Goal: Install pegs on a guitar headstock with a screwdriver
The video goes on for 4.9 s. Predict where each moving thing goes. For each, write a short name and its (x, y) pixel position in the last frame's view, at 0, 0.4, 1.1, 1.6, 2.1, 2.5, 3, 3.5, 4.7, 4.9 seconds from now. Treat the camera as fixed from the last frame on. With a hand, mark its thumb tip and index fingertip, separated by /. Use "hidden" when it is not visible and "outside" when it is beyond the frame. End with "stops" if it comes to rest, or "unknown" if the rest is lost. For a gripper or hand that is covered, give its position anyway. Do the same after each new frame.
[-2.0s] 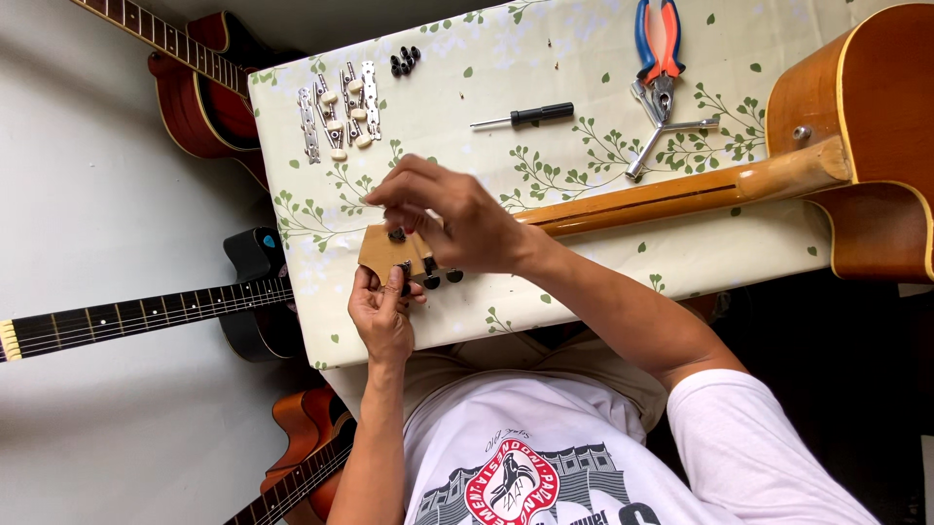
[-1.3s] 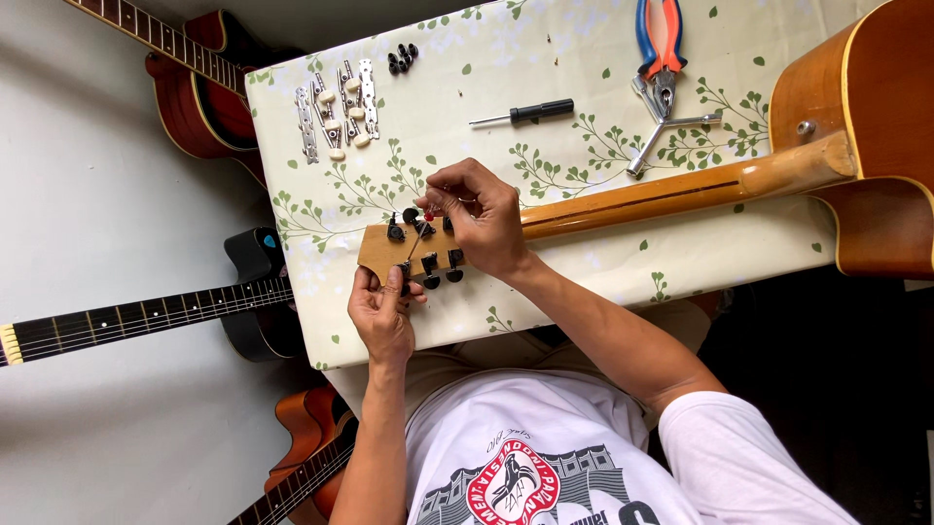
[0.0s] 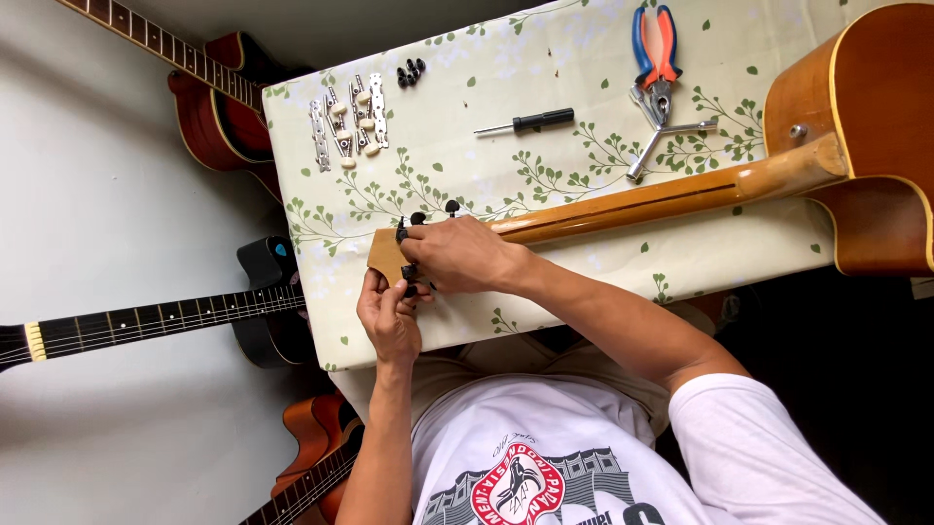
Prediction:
right hand: (423, 262)/(417, 259) (421, 266)/(420, 261) (431, 261)/(426, 263) (402, 219)/(386, 221) (392, 255)/(382, 251) (393, 256)/(380, 252) (393, 254)/(380, 253) (376, 273)/(367, 279) (379, 282)/(367, 290) (373, 279)/(364, 289)

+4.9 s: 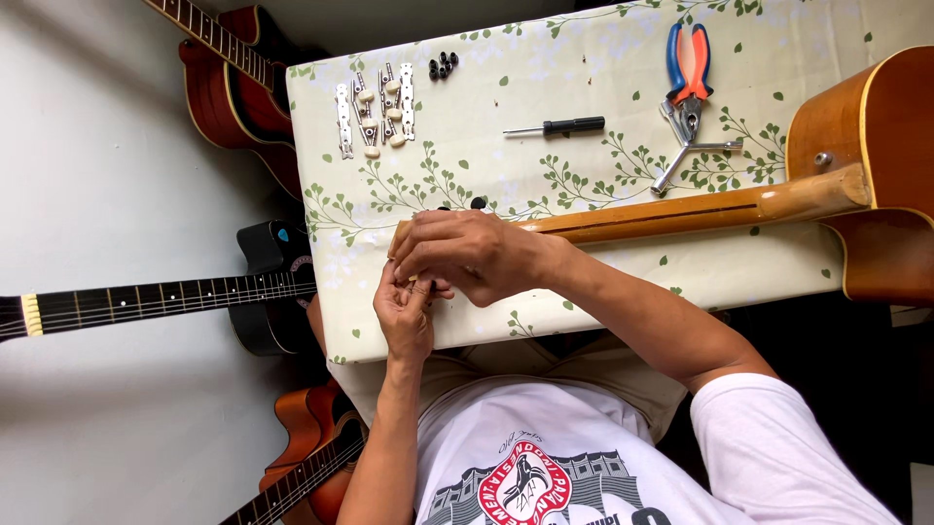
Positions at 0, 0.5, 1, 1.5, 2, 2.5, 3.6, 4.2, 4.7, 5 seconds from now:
honey-brown acoustic guitar: (759, 206) (757, 205) (759, 206) (759, 205) (760, 206) (761, 208) (767, 208) (827, 198) outside outside
small screwdriver with clear and red handle: hidden hidden hidden hidden hidden hidden hidden (610, 216) (646, 143) (673, 127)
left hand: (428, 271)/(415, 253) (429, 269)/(418, 257) (431, 264)/(420, 258) (432, 264)/(418, 255) (432, 266)/(418, 254) (432, 267)/(419, 260) (431, 272)/(420, 256) (408, 271)/(374, 235) (450, 244)/(427, 195) (454, 219)/(430, 170)
right hand: (406, 276)/(398, 286) (418, 254)/(404, 259) (419, 262)/(407, 262) (427, 252)/(417, 253) (429, 264)/(413, 274) (448, 255)/(423, 275) (528, 205)/(529, 208) (597, 190)/(578, 194) (660, 98)/(651, 80) (690, 85)/(675, 59)

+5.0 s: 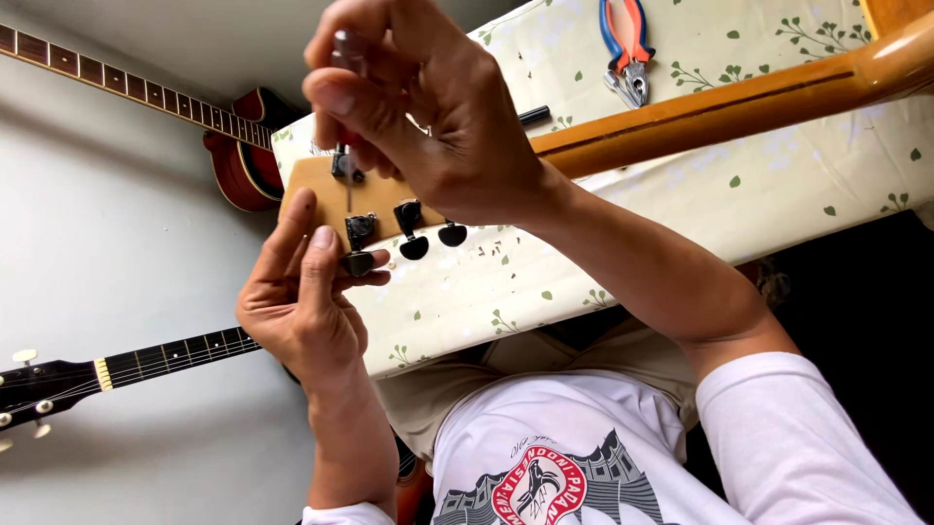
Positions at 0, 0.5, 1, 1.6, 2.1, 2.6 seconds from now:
honey-brown acoustic guitar: (835, 82) (848, 73) (821, 86) (669, 188) (582, 174) (561, 164)
small screwdriver with clear and red handle: (349, 124) (316, 104) (391, 92) hidden hidden hidden
left hand: (325, 234)/(304, 197) (270, 219)/(251, 177) (297, 244)/(272, 205) (376, 318)/(373, 301) (397, 316)/(386, 303) (404, 319)/(392, 311)
right hand: (322, 91)/(327, 71) (269, 61)/(249, 55) (336, 97)/(338, 102) (516, 276)/(509, 248) (507, 263)/(495, 239) (506, 257)/(496, 235)

